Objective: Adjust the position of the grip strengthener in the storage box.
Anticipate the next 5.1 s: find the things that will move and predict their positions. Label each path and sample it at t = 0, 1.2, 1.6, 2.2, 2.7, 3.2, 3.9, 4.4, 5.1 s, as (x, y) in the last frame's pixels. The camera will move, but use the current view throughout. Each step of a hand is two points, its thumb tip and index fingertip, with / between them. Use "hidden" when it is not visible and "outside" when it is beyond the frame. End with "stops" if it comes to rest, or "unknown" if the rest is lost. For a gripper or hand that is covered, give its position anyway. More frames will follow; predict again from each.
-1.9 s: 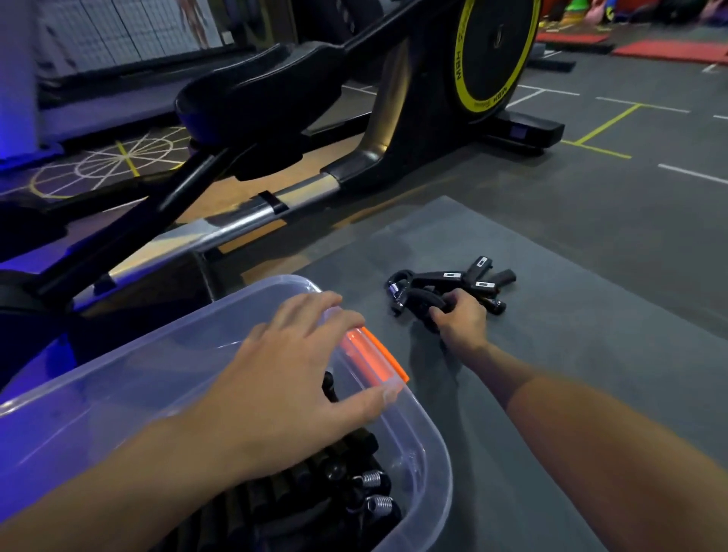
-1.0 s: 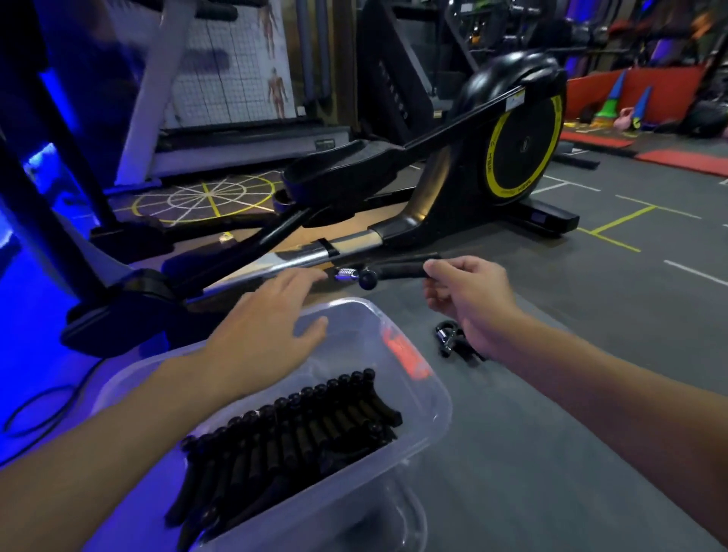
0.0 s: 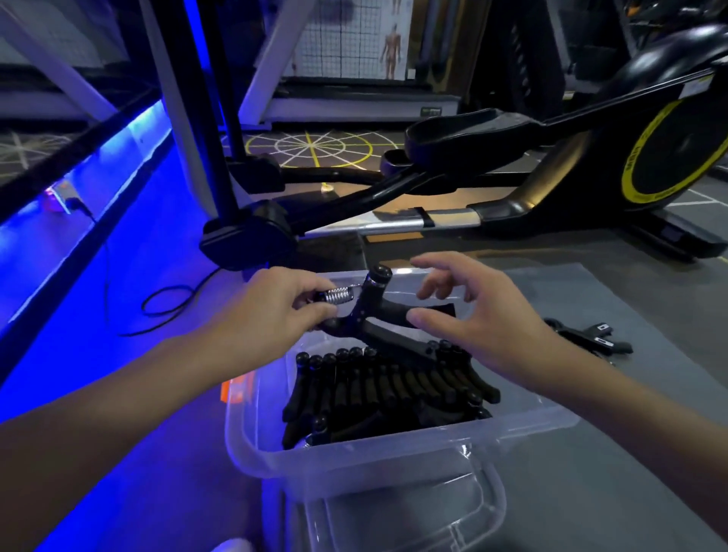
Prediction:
black grip strengthener: (375, 320) (336, 435) (328, 440) (338, 437) (343, 436) (343, 437) (348, 432) stops
left hand: (336, 307)/(345, 306) (279, 334)/(287, 310) (275, 335)/(287, 308) (274, 334)/(288, 308) (273, 334)/(286, 311) (272, 336)/(286, 311) (299, 329)/(305, 304) (522, 322)/(511, 294) (576, 347)/(546, 312)
right hand: (410, 313)/(407, 264) (329, 427)/(318, 410) (317, 448)/(306, 438) (368, 449)/(368, 423) (374, 445)/(377, 425) (383, 443)/(376, 416) (402, 395)/(400, 388) (559, 319)/(557, 323) (569, 356)/(595, 335)

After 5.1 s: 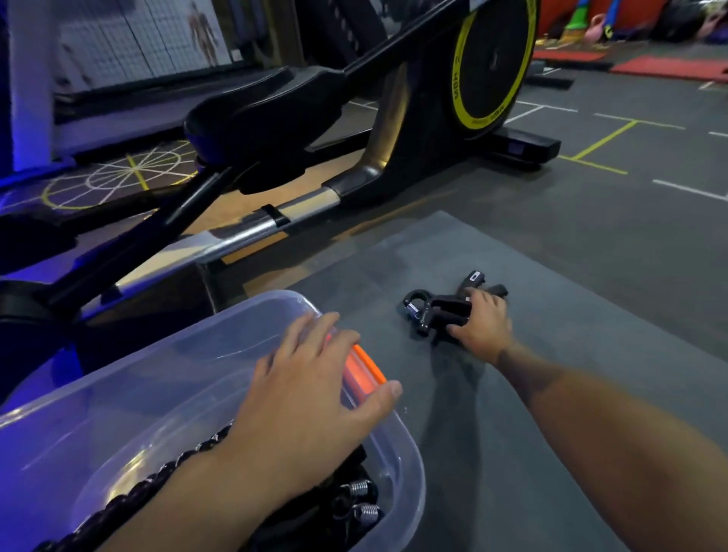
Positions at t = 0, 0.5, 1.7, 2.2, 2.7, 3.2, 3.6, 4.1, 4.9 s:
black grip strengthener: (438, 310) (438, 320) outside hidden outside outside outside outside outside
left hand: (399, 382)/(366, 327) (397, 382)/(373, 337) outside/(7, 541) outside outside outside outside outside outside
right hand: (448, 329)/(467, 293) (443, 341)/(462, 311) outside/(145, 433) outside (56, 539)/(29, 497) (139, 524)/(131, 499) (122, 519)/(120, 497) (161, 501)/(134, 497) (160, 494)/(153, 477)

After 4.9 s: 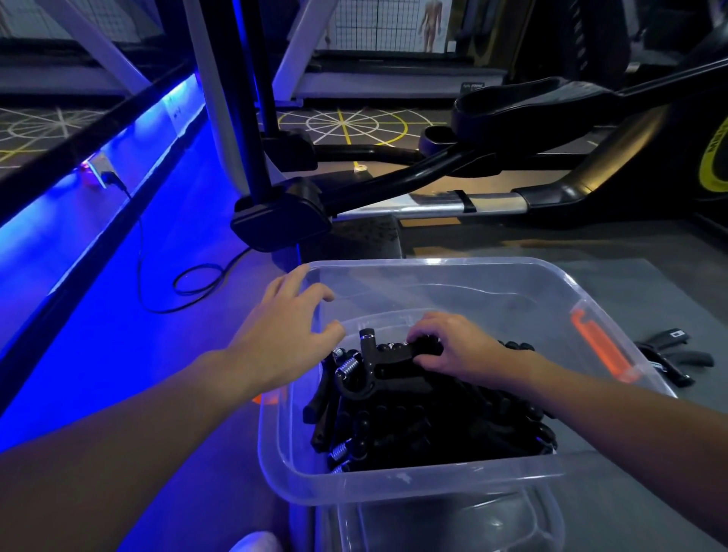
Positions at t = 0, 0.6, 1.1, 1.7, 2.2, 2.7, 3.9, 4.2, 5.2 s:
black grip strengthener: (668, 356) (668, 356) (668, 356) (668, 356) (668, 356) (668, 356) (670, 357) (667, 360) (622, 281)
left hand: (340, 323)/(337, 294) (337, 321)/(335, 294) (322, 314)/(327, 288) (323, 317)/(330, 287) (323, 318)/(331, 290) (340, 299)/(338, 274) (681, 356)/(628, 310) (680, 355)/(632, 311) (575, 303)/(583, 276)
right hand: (414, 356)/(408, 344) (415, 360)/(408, 335) (325, 384)/(315, 336) (339, 383)/(326, 341) (339, 385)/(327, 338) (374, 374)/(363, 322) (671, 373)/(684, 373) (662, 379)/(666, 373) (649, 280)/(661, 276)

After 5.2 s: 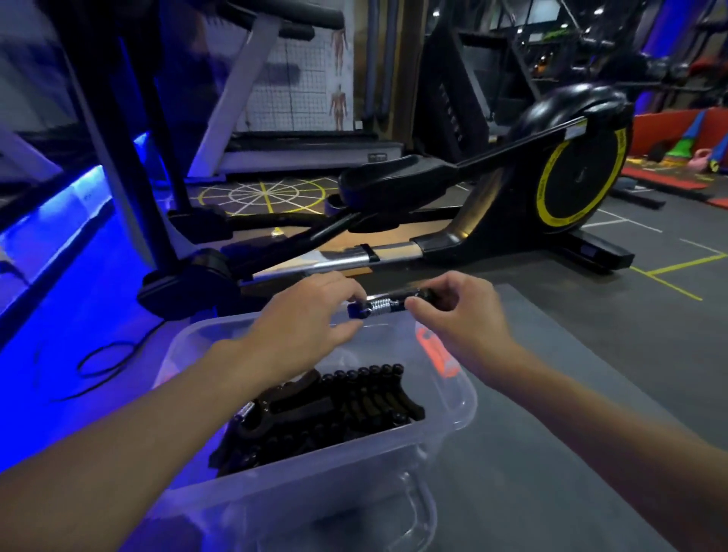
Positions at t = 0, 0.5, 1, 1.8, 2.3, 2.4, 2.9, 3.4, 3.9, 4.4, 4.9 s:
black grip strengthener: (279, 410) (279, 410) (279, 410) (284, 393) (280, 398) (280, 398) (268, 402) stops
black grip strengthener: (392, 303) (354, 340) (366, 353) (369, 391) (373, 394) (373, 394) (373, 396) (374, 395) (573, 388) stops
clear storage box with orange latches: (316, 421) (316, 421) (316, 421) (316, 421) (316, 421) (316, 421) (316, 421) (316, 421) (317, 410) stops
left hand: (364, 322)/(368, 303) (318, 324)/(325, 320) (324, 342)/(328, 352) (319, 405)/(316, 351) (295, 415)/(295, 383) (302, 410)/(300, 381) (360, 406)/(355, 375) (358, 404)/(354, 373) (261, 363)/(241, 351) (217, 386)/(202, 361) (233, 388)/(221, 384)
right hand: (409, 300)/(416, 296) (359, 320)/(364, 310) (379, 346)/(376, 339) (385, 378)/(374, 369) (377, 383)/(377, 376) (373, 379)/(375, 369) (404, 364)/(415, 316) (403, 366)/(412, 314) (409, 369)/(424, 324) (409, 371)/(428, 327) (403, 377)/(426, 310)

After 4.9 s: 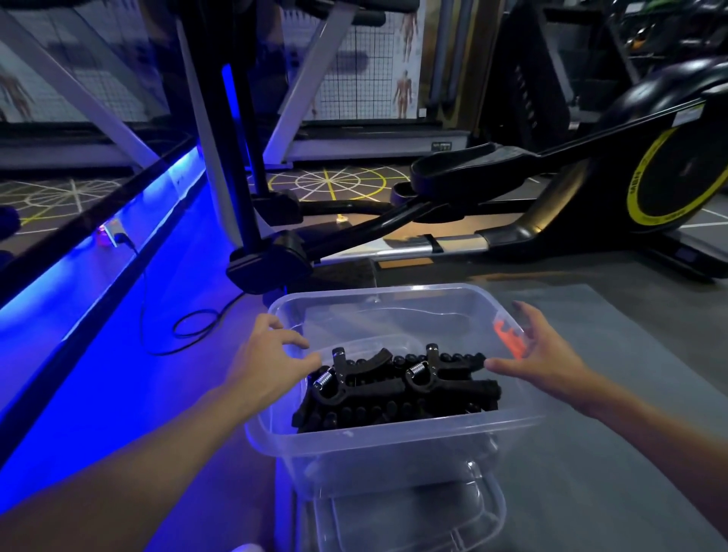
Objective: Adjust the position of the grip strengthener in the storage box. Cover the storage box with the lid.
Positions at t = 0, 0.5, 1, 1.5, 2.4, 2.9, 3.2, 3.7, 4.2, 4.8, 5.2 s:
clear storage box with orange latches: (392, 385) (424, 372) (581, 377) (651, 388) (629, 398) stops
clear lid with orange handle: (404, 509) (404, 509) (404, 509) (404, 509) (404, 509) (404, 509) (389, 442) (386, 443) (340, 355) (466, 187) (642, 159)
left hand: (324, 357)/(312, 352) (347, 310)/(339, 308) (493, 301)/(487, 303) (563, 311)/(558, 313) (511, 315)/(488, 305) (351, 411)/(335, 401) (339, 426)/(323, 416) (341, 434)/(334, 424) (292, 343)/(286, 342) (417, 137)/(389, 73) (628, 10)/outside
right hand: (484, 366)/(510, 303) (523, 343)/(554, 291) (724, 356)/outside outside (701, 342)/(699, 320) (426, 438)/(432, 421) (427, 429)/(440, 414) (429, 430)/(441, 406) (409, 352)/(422, 297) (566, 199)/(586, 132) outside

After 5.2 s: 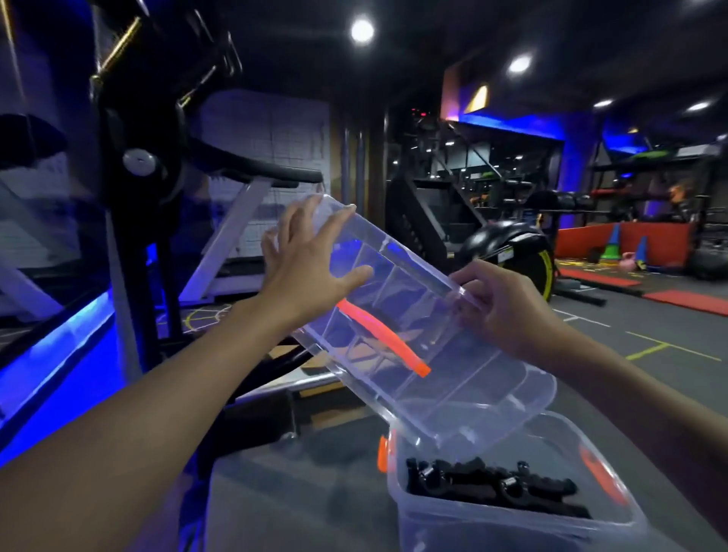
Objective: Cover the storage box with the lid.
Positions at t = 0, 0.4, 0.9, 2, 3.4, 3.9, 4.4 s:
clear lid with orange handle: (398, 336) (462, 350) (500, 394) (500, 428) (495, 456) stops
left hand: (371, 268)/(352, 210) (433, 300)/(404, 308) (468, 373)/(450, 379) (466, 434)/(445, 428) (480, 477)/(462, 442) (531, 496)/(514, 458) (528, 495)/(513, 458)
right hand: (458, 315)/(449, 293) (512, 337)/(506, 328) (556, 410)/(556, 400) (566, 478)/(574, 446) (604, 478)/(628, 463) (602, 468)/(629, 470) (599, 473)/(602, 468)

